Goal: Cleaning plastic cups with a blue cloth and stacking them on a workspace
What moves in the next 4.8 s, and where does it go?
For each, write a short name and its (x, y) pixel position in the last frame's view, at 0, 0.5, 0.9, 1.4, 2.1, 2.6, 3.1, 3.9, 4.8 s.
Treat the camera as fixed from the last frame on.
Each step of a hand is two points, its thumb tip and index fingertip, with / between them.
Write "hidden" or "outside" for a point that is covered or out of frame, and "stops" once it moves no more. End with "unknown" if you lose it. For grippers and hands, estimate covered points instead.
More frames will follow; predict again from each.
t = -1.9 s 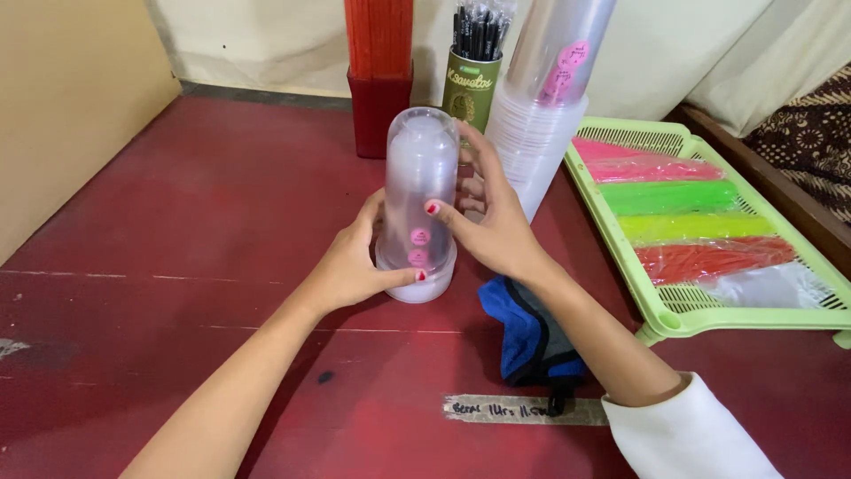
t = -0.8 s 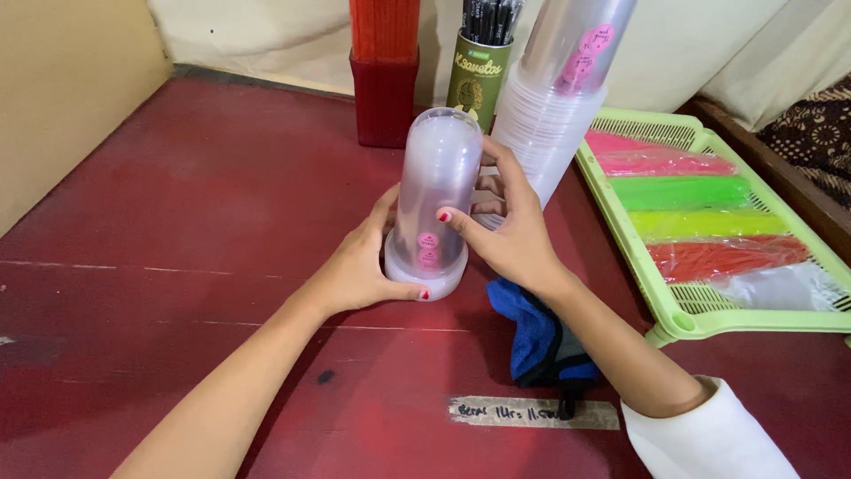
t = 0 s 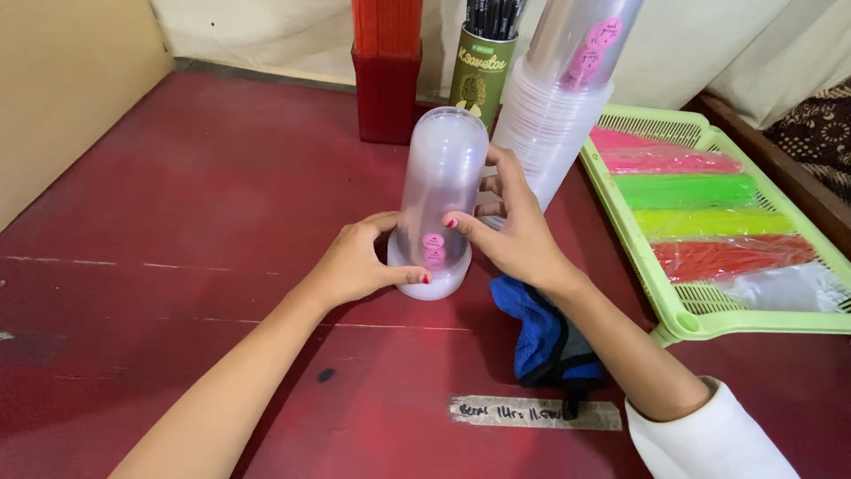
short stack of clear plastic cups: (439, 205) (439, 204) (433, 191) (441, 196) (404, 222) (420, 199) (420, 214) (403, 228) (430, 245)
left hand: (433, 281)/(420, 225) (429, 280)/(411, 226) (418, 272)/(400, 207) (420, 266)/(390, 184) (428, 275)/(374, 170) (377, 290)/(362, 256) (337, 283)/(348, 284) (433, 279)/(402, 217) (425, 278)/(415, 236)
right hand: (444, 216)/(470, 147) (443, 221)/(467, 156) (421, 314)/(497, 157) (423, 337)/(475, 192) (408, 363)/(402, 246) (412, 332)/(453, 187) (411, 352)/(416, 246) (470, 329)/(472, 273) (549, 272)/(507, 283)

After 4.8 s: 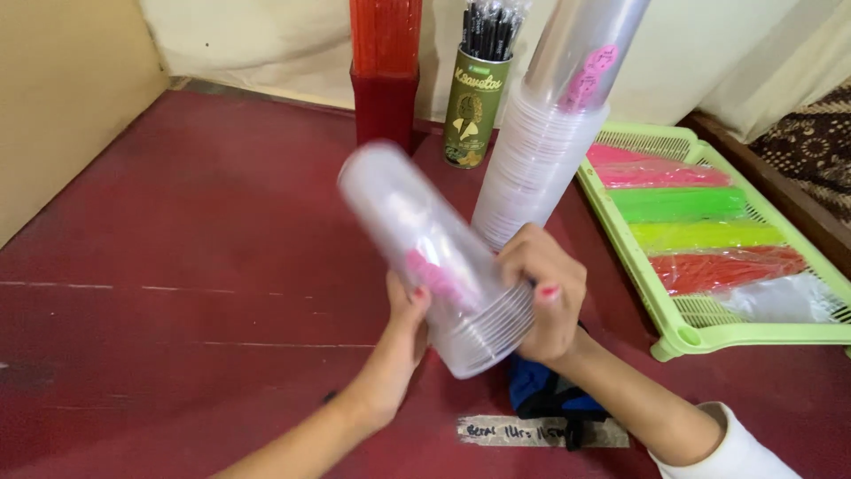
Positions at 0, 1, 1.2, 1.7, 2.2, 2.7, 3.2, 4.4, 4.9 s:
short stack of clear plastic cups: (432, 259) (411, 262) (409, 274) (418, 263) (436, 231) (451, 221) (441, 228) (429, 213) (441, 217)
left hand: (428, 293)/(414, 251) (443, 311)/(428, 259) (451, 317)/(429, 272) (443, 317)/(414, 260) (438, 292)/(421, 225) (431, 300)/(423, 217) (431, 318)/(413, 224) (384, 282)/(357, 180) (388, 246)/(391, 220)
right hand: (553, 285)/(509, 296) (486, 399)/(488, 332) (503, 370)/(486, 330) (534, 359)/(501, 319) (466, 376)/(467, 317) (498, 346)/(485, 309) (485, 346)/(476, 314) (441, 297)/(437, 228) (425, 291)/(467, 232)

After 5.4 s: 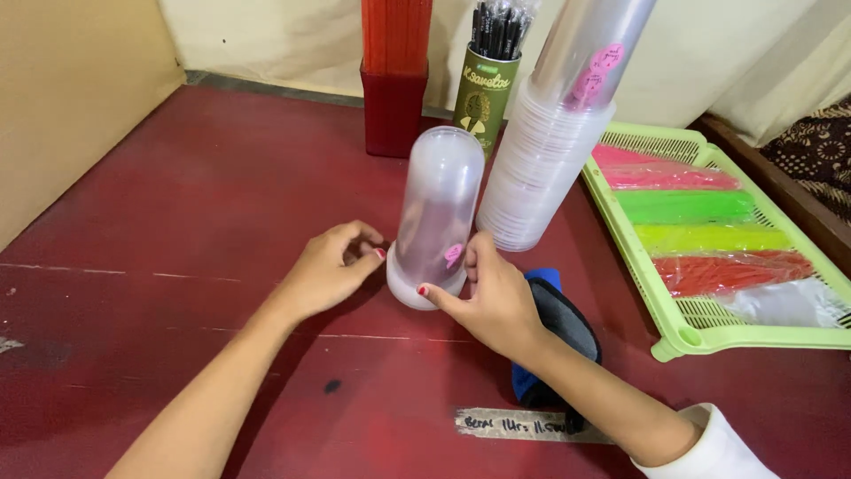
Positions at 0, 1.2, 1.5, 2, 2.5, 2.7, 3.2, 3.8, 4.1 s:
short stack of clear plastic cups: (436, 220) (431, 159) stops
tall stack of clear plastic cups: (560, 114) (560, 114) (560, 114) (560, 114) (548, 110) (544, 107) (553, 109) (555, 108) (561, 109)
left hand: (379, 259)/(381, 241) (399, 277)/(403, 240) (409, 281)/(415, 239) (596, 204)/(532, 100) (549, 126)/(524, 53) (553, 129)/(517, 53) (597, 149)/(529, 51) (599, 162)/(554, 71) (608, 156)/(544, 65)
right hand: (427, 290)/(468, 269) (429, 319)/(415, 293) (433, 303)/(424, 285) (645, 153)/(683, 114) (647, 110)/(630, 100) (628, 74)/(637, 53) (560, 111)/(586, 81) (567, 122)/(588, 101) (576, 97)/(662, 35)

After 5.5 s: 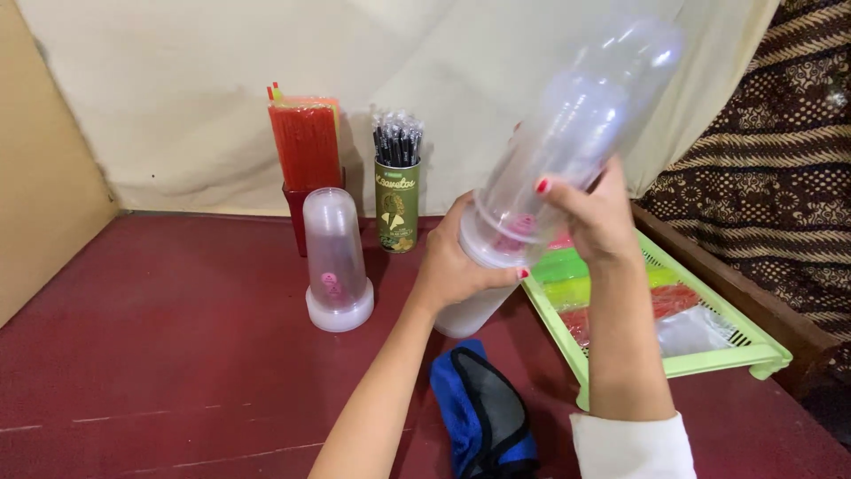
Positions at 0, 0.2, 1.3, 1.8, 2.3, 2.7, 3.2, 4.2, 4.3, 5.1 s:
tall stack of clear plastic cups: (519, 217) (530, 220) (459, 205) (458, 196) (452, 195) stops
single clear plastic cup: (578, 140) (670, 97) (756, 130) (733, 113) (687, 157) (451, 313) (402, 353) (397, 356) (392, 355) (370, 366)
blue cloth with black trim: (481, 412) (481, 412) (481, 412) (481, 412) (481, 412) (481, 412) (478, 423) (468, 429) (467, 429) (458, 453)
left hand: (525, 272)/(489, 190) (532, 279)/(497, 198) (484, 282)/(410, 226) (480, 265)/(408, 216) (446, 275)/(416, 239) (308, 297)/(393, 271) (349, 357)/(368, 329) (319, 353)/(334, 327) (316, 352)/(315, 324) (381, 393)/(379, 357)
right hand: (530, 180)/(564, 134) (587, 146)/(646, 65) (672, 131)/outside (604, 149)/(757, 75) (564, 230)/(635, 103) (416, 360)/(436, 266) (442, 433)/(444, 362) (443, 416)/(449, 349) (462, 401)/(468, 347) outside

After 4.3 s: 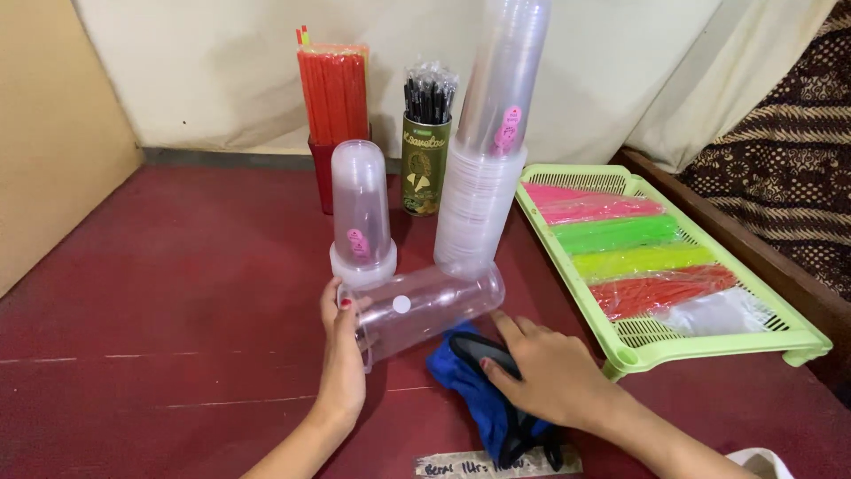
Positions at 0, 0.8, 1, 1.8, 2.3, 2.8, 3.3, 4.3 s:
single clear plastic cup: (423, 310) (414, 316) (398, 294) stops
blue cloth with black trim: (487, 390) (478, 411) (472, 420) (475, 429) (479, 414) (466, 402) (463, 396) (464, 381)
left hand: (343, 305)/(340, 278) (410, 347)/(410, 311) (455, 421)/(472, 383) (458, 412)/(456, 363) (442, 375)/(452, 346) (424, 352)/(448, 335) (430, 373)/(432, 345) (414, 388)/(455, 348)
right hand: (484, 362)/(492, 311) (472, 463)/(457, 453) (482, 410)/(493, 415) (485, 388)/(459, 358) (502, 370)/(500, 343) (506, 344)/(492, 342) (494, 360)/(494, 338) (518, 385)/(499, 365)

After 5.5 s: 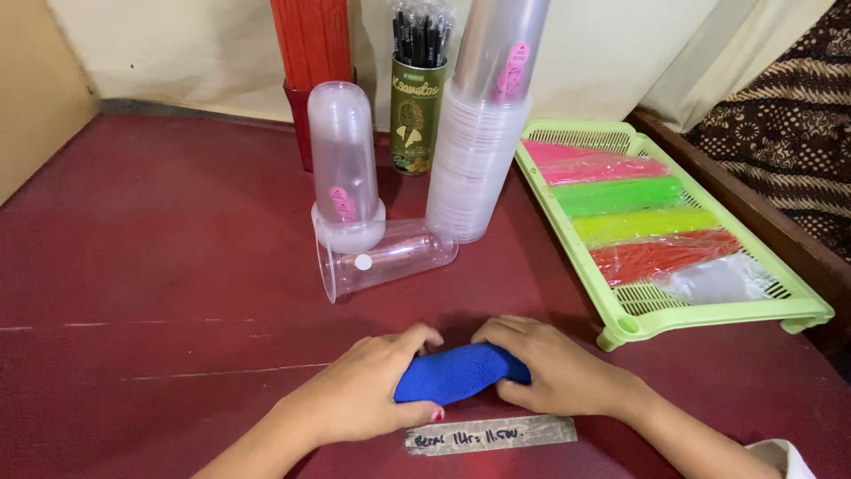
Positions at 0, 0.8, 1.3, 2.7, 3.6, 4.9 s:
single clear plastic cup: (384, 257) (384, 257) (384, 257) (408, 272) (451, 289) (442, 258)
blue cloth with black trim: (459, 373) (469, 389) (465, 343) (501, 271) (533, 237) (460, 303)
left hand: (439, 419)/(436, 358) (439, 418)/(456, 377) (402, 310)/(371, 218) (390, 298)/(347, 261) (399, 296)/(439, 306) (417, 321)/(395, 284)
right hand: (498, 385)/(473, 355) (509, 418)/(462, 339) (490, 367)/(465, 325) (506, 300)/(510, 250) (555, 282)/(537, 236) (500, 332)/(472, 300)

